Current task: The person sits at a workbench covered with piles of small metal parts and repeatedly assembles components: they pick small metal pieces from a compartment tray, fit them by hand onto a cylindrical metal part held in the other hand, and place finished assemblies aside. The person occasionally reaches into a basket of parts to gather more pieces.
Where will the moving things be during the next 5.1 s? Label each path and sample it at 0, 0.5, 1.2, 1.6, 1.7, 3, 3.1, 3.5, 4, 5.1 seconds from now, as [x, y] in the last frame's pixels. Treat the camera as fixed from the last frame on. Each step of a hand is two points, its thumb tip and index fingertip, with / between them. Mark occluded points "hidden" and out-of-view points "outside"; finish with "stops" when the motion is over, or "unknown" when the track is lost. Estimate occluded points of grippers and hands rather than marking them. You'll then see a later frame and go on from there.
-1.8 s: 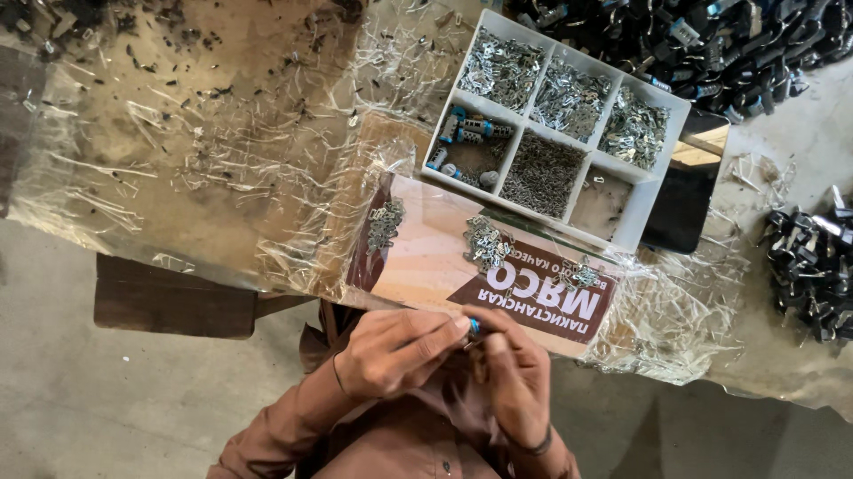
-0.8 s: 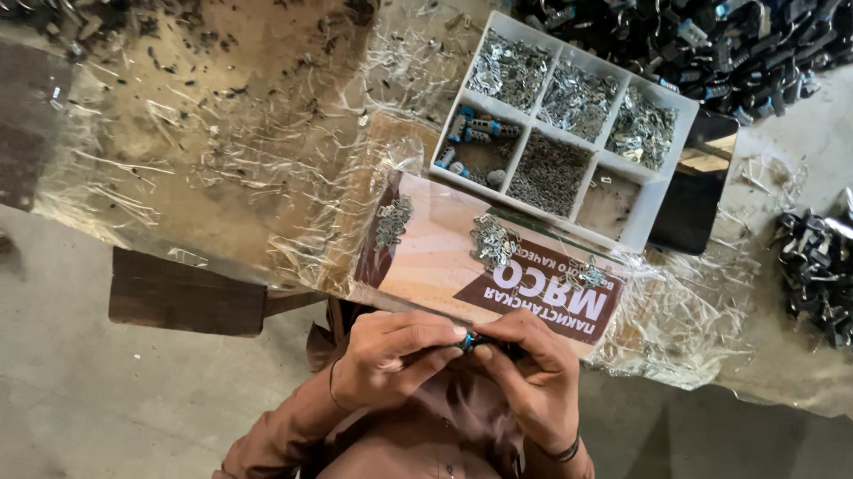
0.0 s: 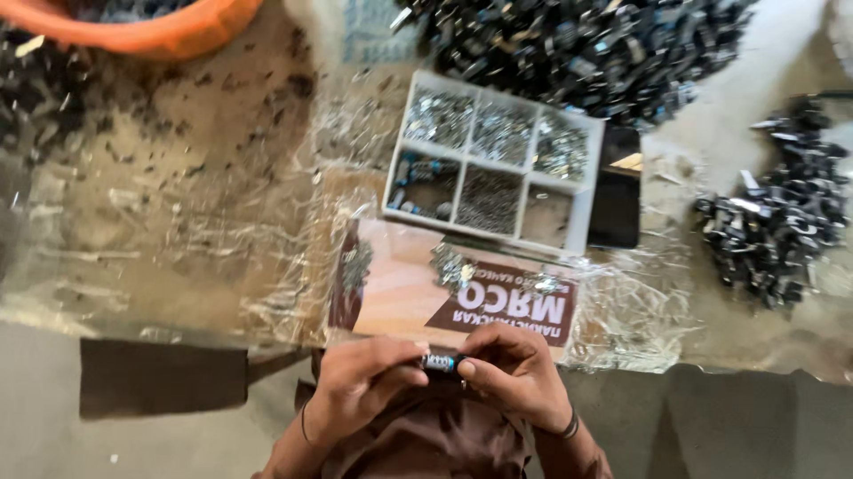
black-headed keys on ring: hidden hidden [620, 315] [617, 315] [620, 319] [655, 334] [660, 333] [603, 360] [663, 331] [603, 275]
left hand: [425, 376]/[422, 352] [402, 339]/[392, 320] outside outside outside [677, 295]/[691, 301] [665, 341]/[685, 344] [592, 375]/[610, 363] [461, 246]/[471, 227] [429, 209]/[430, 194]
right hand: [465, 365]/[463, 355] [624, 241]/[653, 175] [619, 292]/[636, 288] [617, 287]/[631, 288] [622, 291]/[635, 290] [654, 322]/[699, 313] [657, 345]/[688, 318] [590, 360]/[586, 342] [648, 313]/[652, 304] [517, 277]/[524, 269]

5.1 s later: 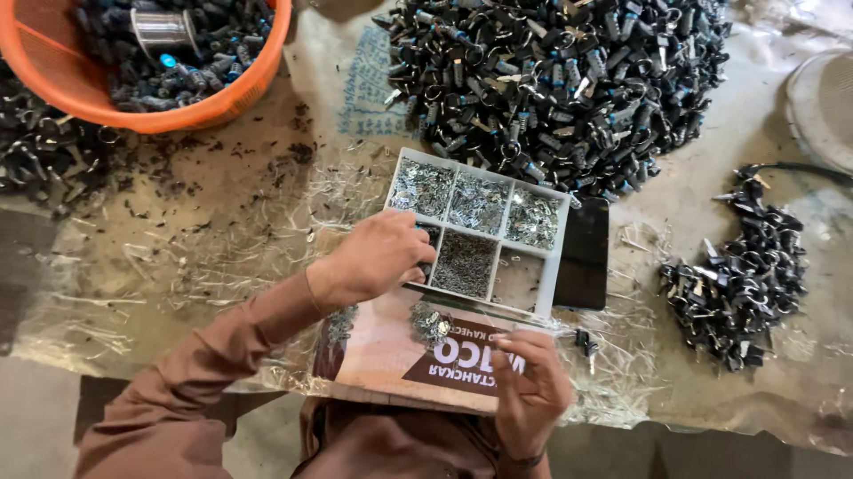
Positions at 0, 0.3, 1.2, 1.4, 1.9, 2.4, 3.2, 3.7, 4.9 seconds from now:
lock cylinder with blue cap: hidden hidden [456, 330] [448, 288] [442, 256] stops
left hand: [421, 279]/[422, 264] [410, 286]/[422, 267] [464, 338]/[477, 300] [455, 302]/[463, 265] [444, 274]/[444, 234] [441, 275]/[444, 243] stops
right hand: [498, 349]/[504, 342] [489, 343]/[506, 329] [480, 329]/[487, 313] [493, 293]/[502, 273] [478, 256]/[478, 255] [458, 265]/[458, 255] [477, 248]/[485, 235] [464, 272]/[463, 265] [463, 259]/[465, 243]

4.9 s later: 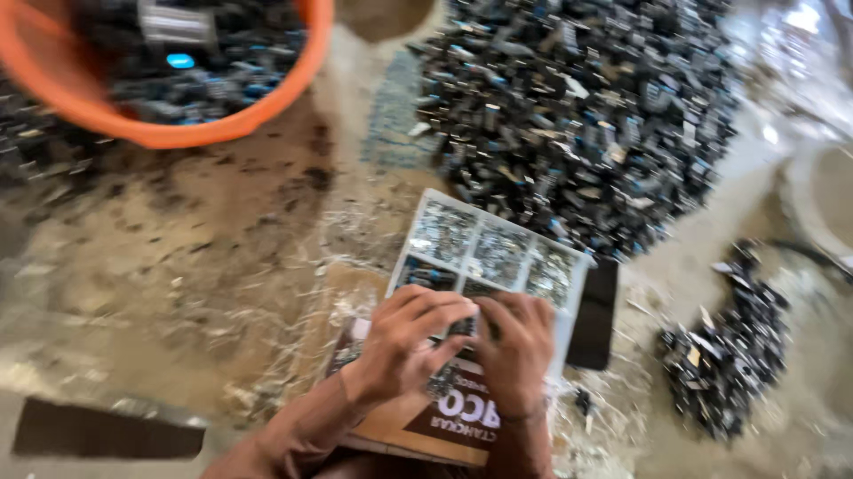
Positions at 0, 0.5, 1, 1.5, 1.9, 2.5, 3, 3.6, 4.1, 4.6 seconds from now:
right hand: [478, 316]/[483, 301] [495, 305]/[503, 301] [484, 325]/[480, 319] [482, 322]/[482, 319] [476, 325]/[478, 322] [497, 327]/[489, 335] [480, 333]/[484, 331] [494, 304]/[505, 300] [488, 323]/[487, 315] [496, 322]/[493, 325]

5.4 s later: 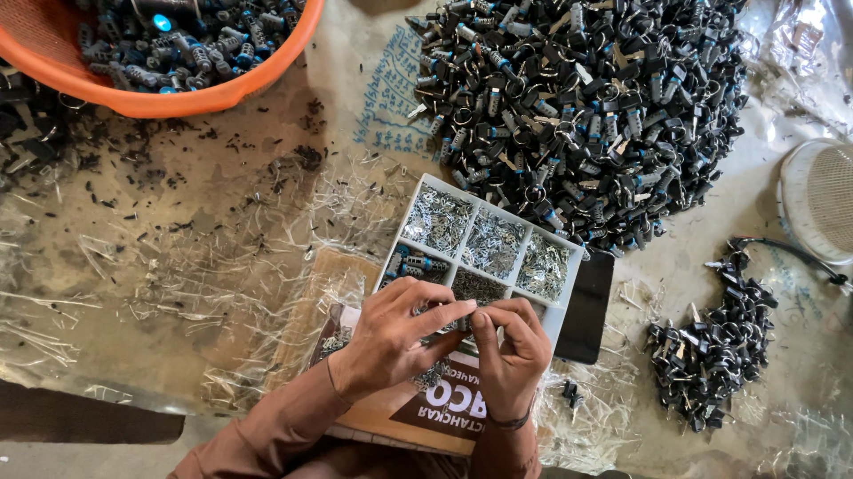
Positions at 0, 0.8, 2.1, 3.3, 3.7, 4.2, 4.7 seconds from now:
lock cylinder with blue cap: [458, 321] [461, 315] [460, 317] [464, 313] [463, 308] [460, 298] [463, 299]
left hand: [459, 332]/[471, 303] [457, 327]/[466, 296] [458, 328]/[476, 306] [466, 327]/[472, 300] [465, 321]/[468, 291] [462, 313]/[465, 279] [463, 309]/[468, 281]
right hand: [478, 311]/[479, 309] [485, 309]/[490, 303] [473, 319]/[478, 313] [482, 316]/[494, 309] [475, 288]/[484, 282] [482, 310]/[479, 303] [479, 305]/[481, 295]

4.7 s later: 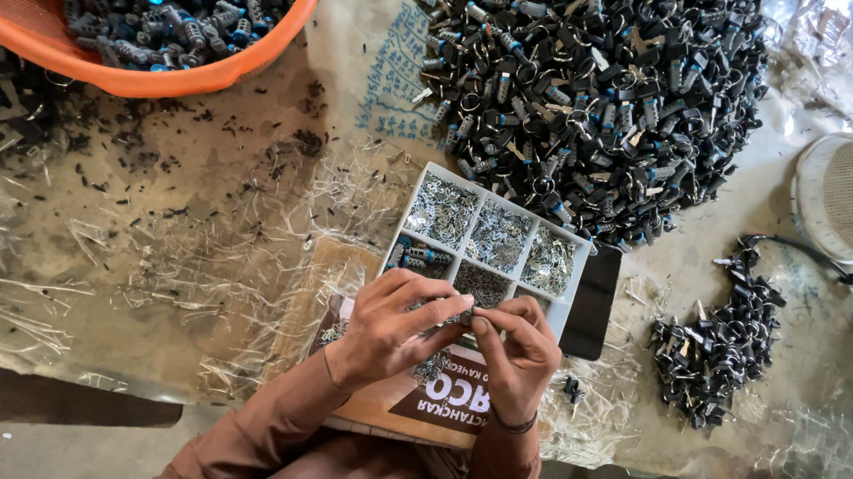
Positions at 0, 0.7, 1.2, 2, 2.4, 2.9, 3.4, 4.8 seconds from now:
lock cylinder with blue cap: [461, 315] [461, 315] [456, 342] [410, 468] [390, 475] outside outside outside
left hand: [461, 325]/[467, 299] [467, 330]/[468, 298] [459, 363]/[461, 325] outside/[400, 444] outside/[387, 453] outside/[412, 465] outside/[427, 468] outside/[471, 476]
right hand: [478, 318]/[481, 308] [491, 308]/[491, 311] [456, 362]/[478, 328] [447, 449]/[479, 428] [396, 449]/[439, 389] [415, 452]/[455, 413] [422, 456]/[454, 416] outside

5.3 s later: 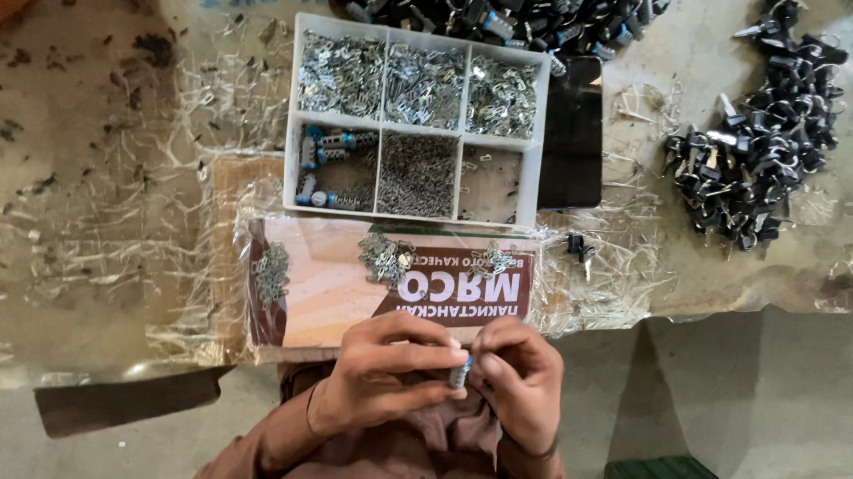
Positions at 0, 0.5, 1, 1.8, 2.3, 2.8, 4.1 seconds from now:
lock cylinder with blue cap: [458, 371] [446, 364] [455, 371] [451, 376] [254, 355] [284, 351] [364, 369]
left hand: [450, 390]/[459, 354] [443, 388]/[443, 344] [448, 397]/[450, 348] [439, 397]/[448, 358] [276, 376]/[234, 335] [296, 366]/[263, 328] [371, 390]/[355, 345]
right hand: [484, 357]/[485, 339] [456, 351]/[474, 324] [480, 377]/[487, 371] [468, 387]/[473, 360] [314, 347]/[312, 296] [353, 350]/[355, 302] [380, 362]/[385, 353]

